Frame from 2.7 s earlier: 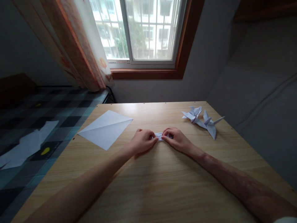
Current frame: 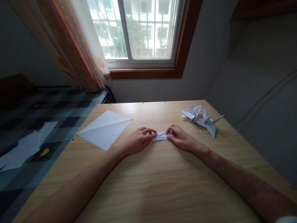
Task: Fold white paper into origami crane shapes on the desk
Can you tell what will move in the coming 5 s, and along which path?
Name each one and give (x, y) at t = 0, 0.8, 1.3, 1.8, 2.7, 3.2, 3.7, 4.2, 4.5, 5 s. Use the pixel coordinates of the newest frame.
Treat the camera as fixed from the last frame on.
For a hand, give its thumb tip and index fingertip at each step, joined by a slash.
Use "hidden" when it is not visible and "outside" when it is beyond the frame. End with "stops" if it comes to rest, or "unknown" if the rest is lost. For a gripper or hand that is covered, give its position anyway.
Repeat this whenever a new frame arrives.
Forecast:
partly folded white origami paper: (161, 136) (159, 136) (160, 136) (160, 136) (160, 138) (159, 138) (160, 140) (159, 136) (156, 127) (160, 133)
left hand: (152, 139)/(160, 136) (152, 143)/(159, 142) (157, 141)/(158, 140) (156, 141)/(160, 140) (156, 141)/(158, 141) (157, 139)/(158, 139) (157, 139)/(160, 139) (157, 135)/(157, 136) (155, 128)/(155, 128) (161, 134)/(159, 133)
right hand: (168, 137)/(167, 136) (166, 142)/(157, 140) (165, 140)/(160, 141) (168, 141)/(165, 142) (165, 141)/(161, 139) (162, 141)/(161, 139) (164, 138)/(163, 140) (166, 135)/(167, 131) (168, 130)/(172, 127) (162, 134)/(162, 135)

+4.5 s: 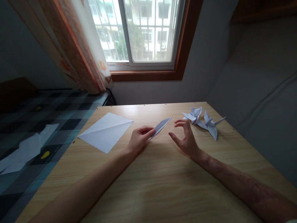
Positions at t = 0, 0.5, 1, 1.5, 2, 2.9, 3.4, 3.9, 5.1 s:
partly folded white origami paper: (158, 129) (162, 135) (161, 136) (163, 137) (162, 137) (163, 139) (164, 139) (164, 138) (164, 142)
left hand: (157, 130)/(156, 130) (162, 136)/(160, 135) (163, 137)/(160, 137) (163, 137)/(160, 137) (162, 137)/(160, 137) (165, 138)/(161, 136) (165, 139)/(164, 140) (167, 143)/(165, 144) (164, 142)/(164, 142)
right hand: (170, 133)/(174, 130) (164, 136)/(164, 137) (164, 137)/(164, 139) (165, 137)/(165, 137) (164, 137)/(165, 136) (165, 138)/(168, 131) (164, 138)/(165, 140) (164, 138)/(167, 140) (164, 142)/(166, 145)

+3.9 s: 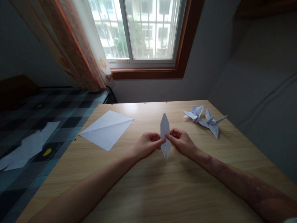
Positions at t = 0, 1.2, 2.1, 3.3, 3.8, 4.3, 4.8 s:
left hand: (168, 141)/(166, 142) (165, 140)/(165, 140) (164, 137)/(159, 139) (166, 139)/(163, 142) (166, 141)/(165, 143) (167, 142)/(164, 147) (167, 142)/(165, 147)
right hand: (165, 136)/(168, 138) (165, 140)/(167, 143) (166, 137)/(165, 142) (165, 137)/(167, 142) (166, 135)/(172, 122) (169, 134)/(172, 127) (166, 139)/(167, 139)

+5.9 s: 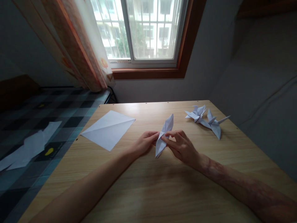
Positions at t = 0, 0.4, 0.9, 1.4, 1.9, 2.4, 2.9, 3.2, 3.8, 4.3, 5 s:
partly folded white origami paper: (164, 136) (163, 134) (166, 135) (167, 134) (167, 135) (165, 137) (169, 133) (168, 134) (177, 125) (180, 130) (166, 142)
left hand: (163, 134)/(166, 140) (163, 133)/(166, 138) (166, 136)/(168, 141) (166, 137)/(169, 140) (166, 137)/(168, 140) (165, 134)/(166, 140) (166, 137)/(167, 141) (166, 137)/(167, 142) (168, 139)/(165, 146) (161, 135)/(159, 129) (162, 145)/(165, 147)
right hand: (168, 143)/(159, 138) (168, 145)/(161, 137) (168, 134)/(171, 138) (168, 136)/(168, 138) (169, 136)/(168, 138) (167, 138)/(166, 139) (169, 137)/(168, 138) (169, 136)/(170, 138) (176, 129)/(179, 133) (178, 129)/(180, 133) (170, 147)/(167, 148)

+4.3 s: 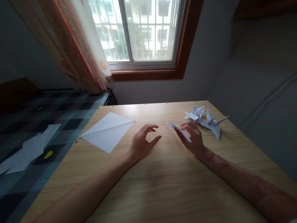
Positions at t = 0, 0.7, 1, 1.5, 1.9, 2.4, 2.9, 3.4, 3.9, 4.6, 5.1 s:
partly folded white origami paper: (179, 131) (166, 143) (165, 137) (166, 136) (166, 135) (164, 135) (165, 135) (165, 136) stops
left hand: (161, 136)/(159, 130) (162, 146)/(165, 148) (164, 144)/(163, 147) (164, 142)/(161, 139) (164, 139)/(162, 138) (163, 140)/(162, 137) (164, 141)/(163, 143) (163, 139)/(161, 142) (161, 139)/(160, 142) (160, 139)/(158, 141) (160, 138)/(158, 140)
right hand: (178, 130)/(179, 134) (170, 148)/(167, 150) (169, 143)/(168, 147) (168, 140)/(166, 130) (166, 139)/(168, 124) (167, 140)/(165, 136) (169, 141)/(168, 128) (168, 140)/(168, 131) (166, 142)/(168, 132) (166, 142)/(167, 135) (166, 142)/(163, 135)

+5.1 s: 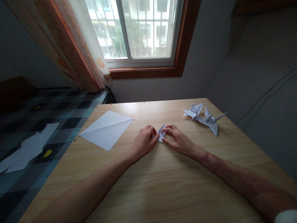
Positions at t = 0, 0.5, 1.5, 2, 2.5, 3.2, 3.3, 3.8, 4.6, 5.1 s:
partly folded white origami paper: (161, 134) (160, 135) (164, 139) (164, 138) (165, 148) (165, 155) (163, 156) (164, 155) (164, 144) (165, 145)
left hand: (158, 135)/(156, 137) (157, 135)/(156, 137) (162, 144)/(157, 137) (160, 137)/(159, 137) (163, 141)/(164, 143) (165, 144)/(166, 147) (165, 144)/(166, 147) (165, 145)/(165, 147) (163, 137)/(161, 143) (164, 139)/(161, 143)
right hand: (164, 139)/(161, 133) (164, 142)/(159, 136) (164, 140)/(165, 139) (165, 139)/(165, 138) (165, 140)/(164, 140) (165, 144)/(166, 143) (165, 145)/(166, 144) (162, 144)/(166, 145) (163, 140)/(168, 145) (164, 137)/(168, 143)

